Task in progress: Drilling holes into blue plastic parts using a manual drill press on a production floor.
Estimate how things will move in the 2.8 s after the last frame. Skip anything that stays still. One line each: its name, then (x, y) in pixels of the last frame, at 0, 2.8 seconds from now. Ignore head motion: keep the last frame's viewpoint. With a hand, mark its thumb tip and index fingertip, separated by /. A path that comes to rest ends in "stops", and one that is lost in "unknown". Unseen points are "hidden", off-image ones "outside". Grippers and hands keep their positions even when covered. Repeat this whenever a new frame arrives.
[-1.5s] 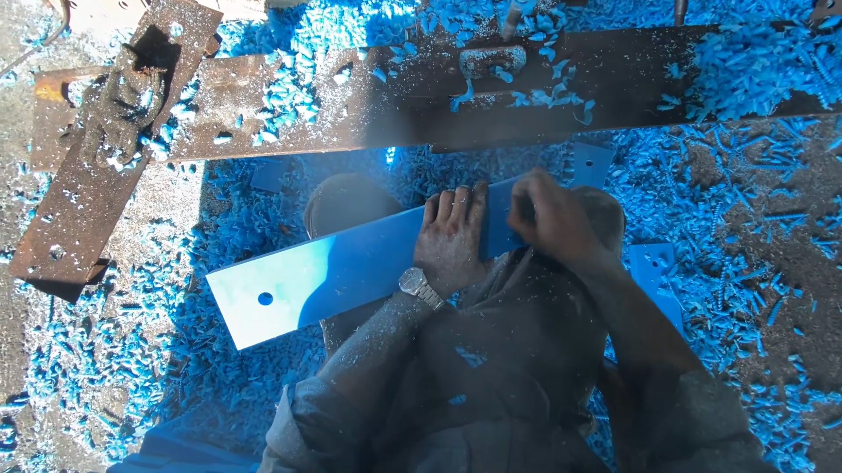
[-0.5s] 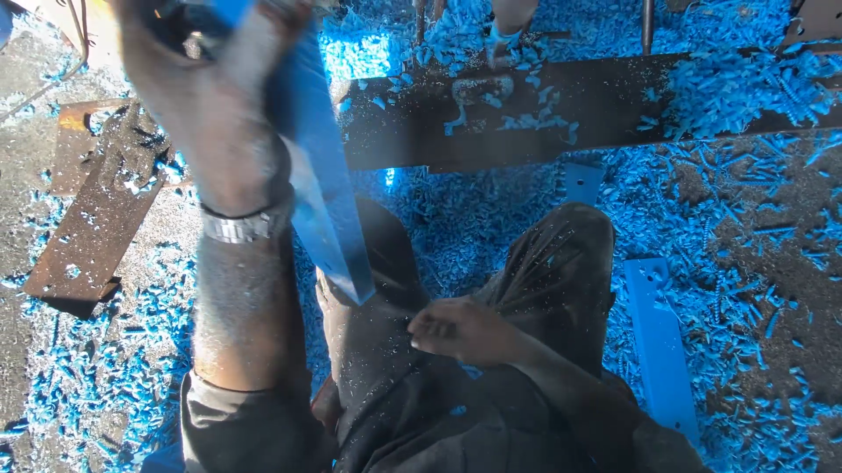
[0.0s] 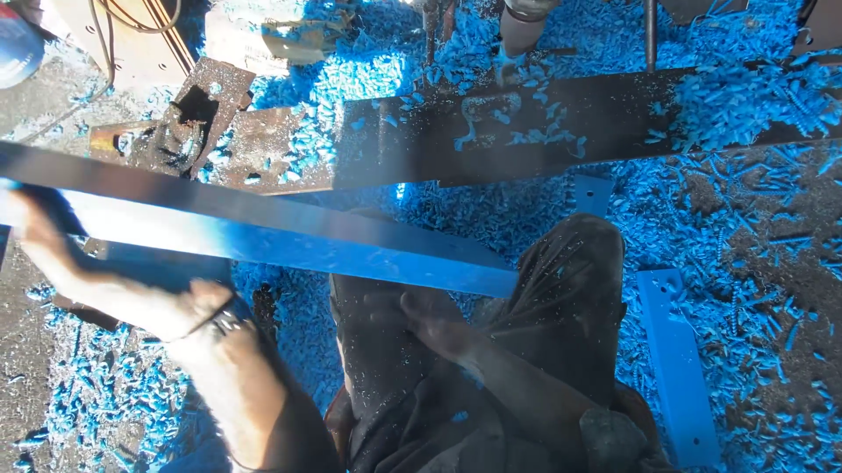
long blue plastic plate with holes: (250, 230) (423, 204)
drill press feed lever: (651, 35) (744, 22)
left hand: (230, 299)/(54, 224) (498, 173)/(460, 116)
right hand: (404, 308)/(388, 272) (808, 70)/(794, 57)

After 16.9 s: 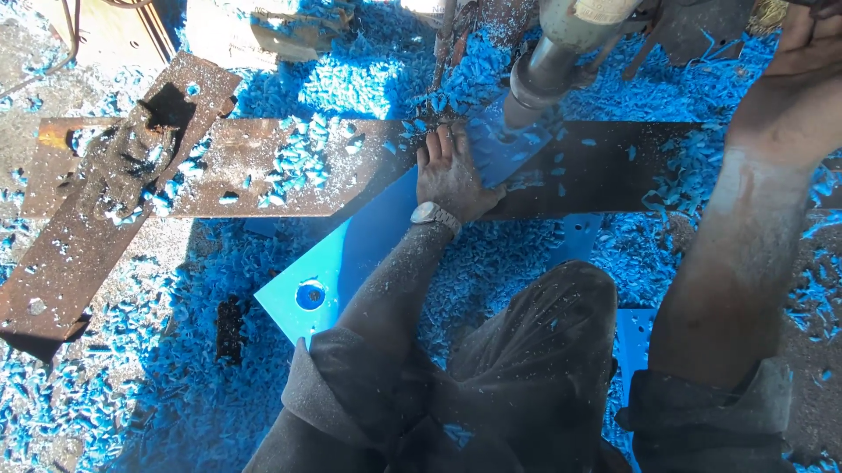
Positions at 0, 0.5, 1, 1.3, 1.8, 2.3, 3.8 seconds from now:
drill press feed lever: (805, 4) (808, 8) (805, 9) (801, 7) (802, 8) (804, 9) (755, 18)
right hand: outside/(827, 27) outside/(822, 26) outside/(823, 38) outside/(818, 35) outside/(815, 26) outside/(815, 47) outside/(809, 48)

